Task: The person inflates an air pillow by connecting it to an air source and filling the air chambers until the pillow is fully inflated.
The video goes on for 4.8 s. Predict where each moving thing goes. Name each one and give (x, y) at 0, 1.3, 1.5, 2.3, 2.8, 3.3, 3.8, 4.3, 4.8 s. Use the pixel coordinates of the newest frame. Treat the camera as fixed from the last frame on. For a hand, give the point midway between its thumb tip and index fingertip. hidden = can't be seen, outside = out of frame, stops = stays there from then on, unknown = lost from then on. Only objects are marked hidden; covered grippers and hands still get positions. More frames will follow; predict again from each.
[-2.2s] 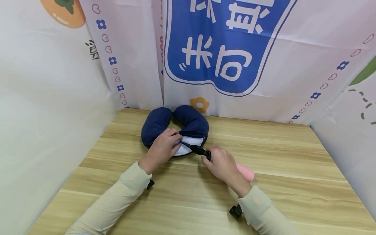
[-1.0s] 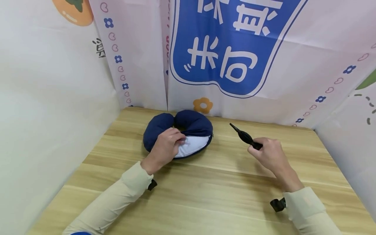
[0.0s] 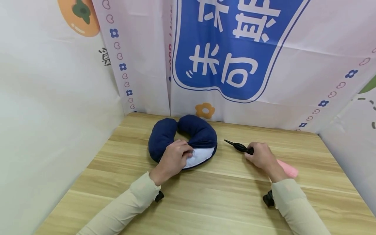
right hand: (241, 151) (225, 148) (213, 152) (192, 156) (189, 156) stops

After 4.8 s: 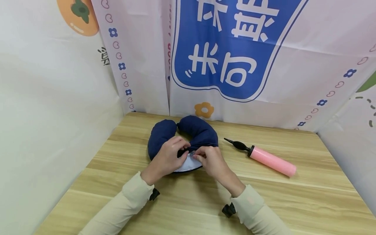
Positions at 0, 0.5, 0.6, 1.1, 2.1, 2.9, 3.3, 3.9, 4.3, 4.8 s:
left hand: (185, 151) (184, 154) (184, 156) (185, 167) (165, 159) (180, 170) (181, 168) (180, 165) (182, 162) (175, 159)
right hand: (188, 156) (189, 159) (192, 160) (216, 152) (207, 161) (181, 167) (181, 167) (184, 161) (185, 156) (190, 154)

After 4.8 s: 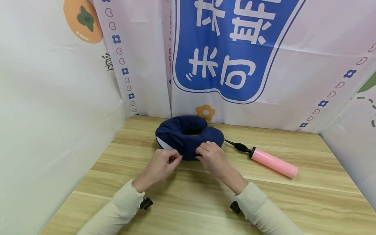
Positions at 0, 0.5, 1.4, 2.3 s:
right hand: (191, 156) (188, 158) (198, 153) unknown

